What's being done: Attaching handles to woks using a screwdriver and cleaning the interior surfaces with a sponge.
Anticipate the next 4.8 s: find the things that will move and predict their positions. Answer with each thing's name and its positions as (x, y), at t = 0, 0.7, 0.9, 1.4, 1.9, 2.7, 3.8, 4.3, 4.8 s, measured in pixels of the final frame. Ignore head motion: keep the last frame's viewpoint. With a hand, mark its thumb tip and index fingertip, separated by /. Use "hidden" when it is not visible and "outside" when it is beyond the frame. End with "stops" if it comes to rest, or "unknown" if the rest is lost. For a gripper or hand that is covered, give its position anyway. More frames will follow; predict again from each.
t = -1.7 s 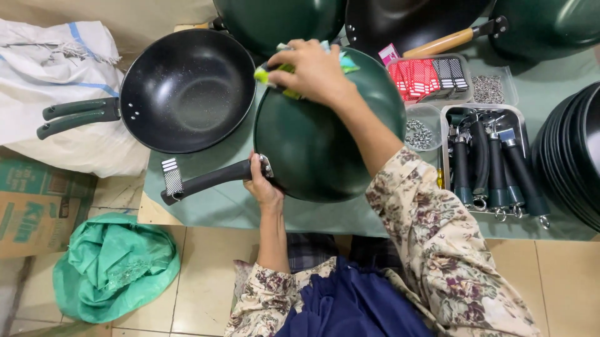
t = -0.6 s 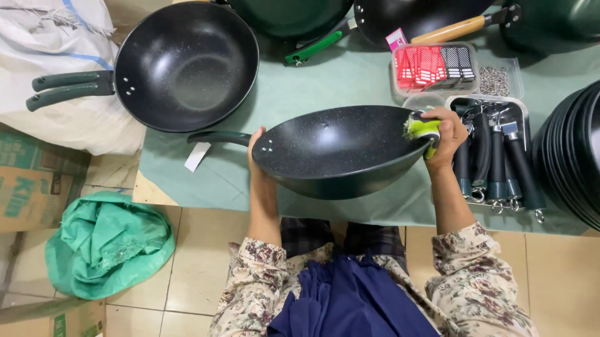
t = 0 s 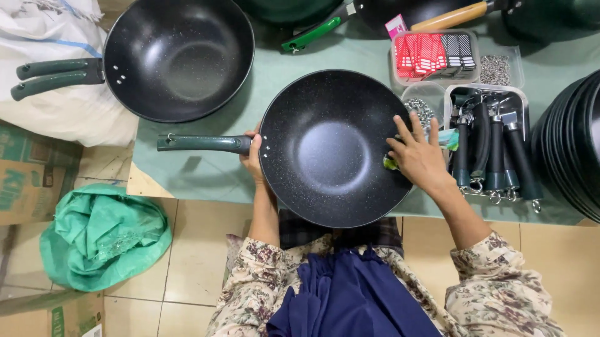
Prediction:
wok with dark green handle: (336, 148) (334, 147) (334, 145) (333, 145) (335, 145) (336, 145) (332, 142) (335, 140) (312, 128)
green patterned cleaning cloth: (417, 153) (372, 112) (342, 126) (363, 135) (292, 185) (345, 74) (406, 164) (406, 157) (387, 168)
left hand: (258, 131)/(255, 132) (256, 129)/(254, 129) (255, 129)/(253, 128) (255, 129)/(254, 128) (255, 128)/(254, 129) (256, 134)/(254, 132) (256, 164)/(259, 164) (315, 200)/(313, 188) (281, 205)/(277, 190)
right hand: (391, 149)/(391, 140) (356, 118)/(359, 107) (326, 128)/(330, 116) (360, 138)/(358, 125) (279, 183)/(281, 165) (339, 77)/(329, 71) (398, 157)/(416, 146) (400, 154)/(403, 141) (376, 163)/(387, 154)

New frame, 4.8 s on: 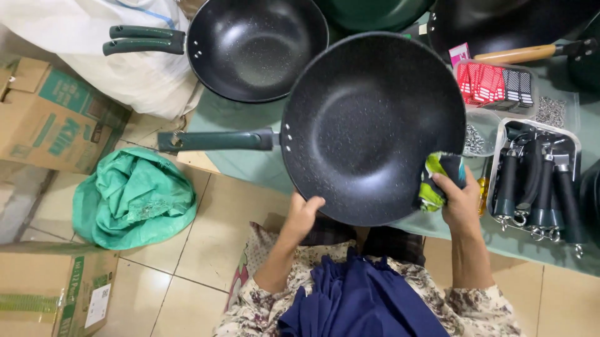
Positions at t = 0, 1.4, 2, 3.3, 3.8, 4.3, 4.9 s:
wok with dark green handle: (373, 129) (255, 38) (250, 42) stops
green patterned cleaning cloth: (441, 180) (313, 66) (421, 134) (447, 182) stops
left hand: (327, 197)/(321, 183) (198, 72)/(186, 61) (240, 88)/(231, 74) outside outside outside (577, 176)/outside
right hand: (430, 174)/(442, 167) (309, 59)/(320, 55) (420, 122)/(428, 121) outside outside outside outside

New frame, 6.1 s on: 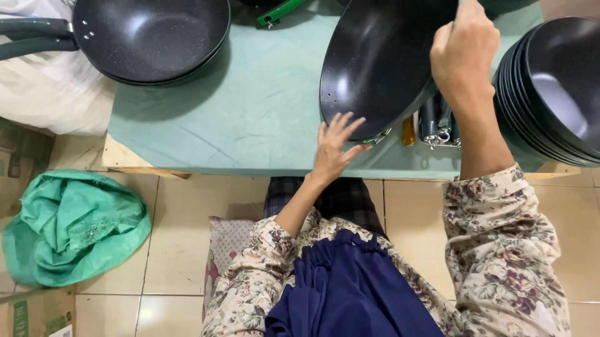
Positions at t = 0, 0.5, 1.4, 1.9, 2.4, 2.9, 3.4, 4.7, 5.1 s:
green patterned cleaning cloth: (377, 138) (377, 138) (377, 138) (377, 138) (377, 138) (363, 113) (300, 139) (315, 136) (315, 136)
green wok without handle: (386, 61) (339, 66) (300, 73) (304, 68) (302, 63) (301, 61) (298, 68) (305, 69) (305, 69)
left hand: (367, 146)/(361, 122) (312, 128)/(320, 126) (233, 83)/(247, 84) (235, 88)/(250, 85) (286, 124)/(293, 130) (286, 118)/(294, 119) (281, 118)/(288, 128) (442, 113)/(443, 103) (451, 112)/(455, 103)
right hand: (453, 24)/(457, 7) outside/(351, 3) (356, 119)/(363, 110) (343, 120)/(343, 121) (344, 124)/(344, 115) (352, 130)/(359, 113) (298, 142)/(312, 128) (439, 109)/(449, 96) (450, 107)/(450, 99)

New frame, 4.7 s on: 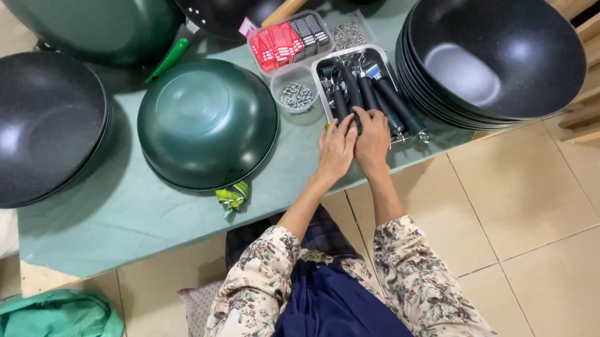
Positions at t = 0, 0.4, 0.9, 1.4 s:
black and green wok handle: (352, 92) (356, 95) (342, 103) (205, 128)
left hand: (353, 129)/(354, 116) (357, 129)/(361, 116) (333, 148)/(341, 132) (208, 167)/(209, 154)
right hand: (353, 122)/(357, 107) (363, 117)/(361, 108) (353, 136)/(353, 122) (220, 167)/(214, 153)

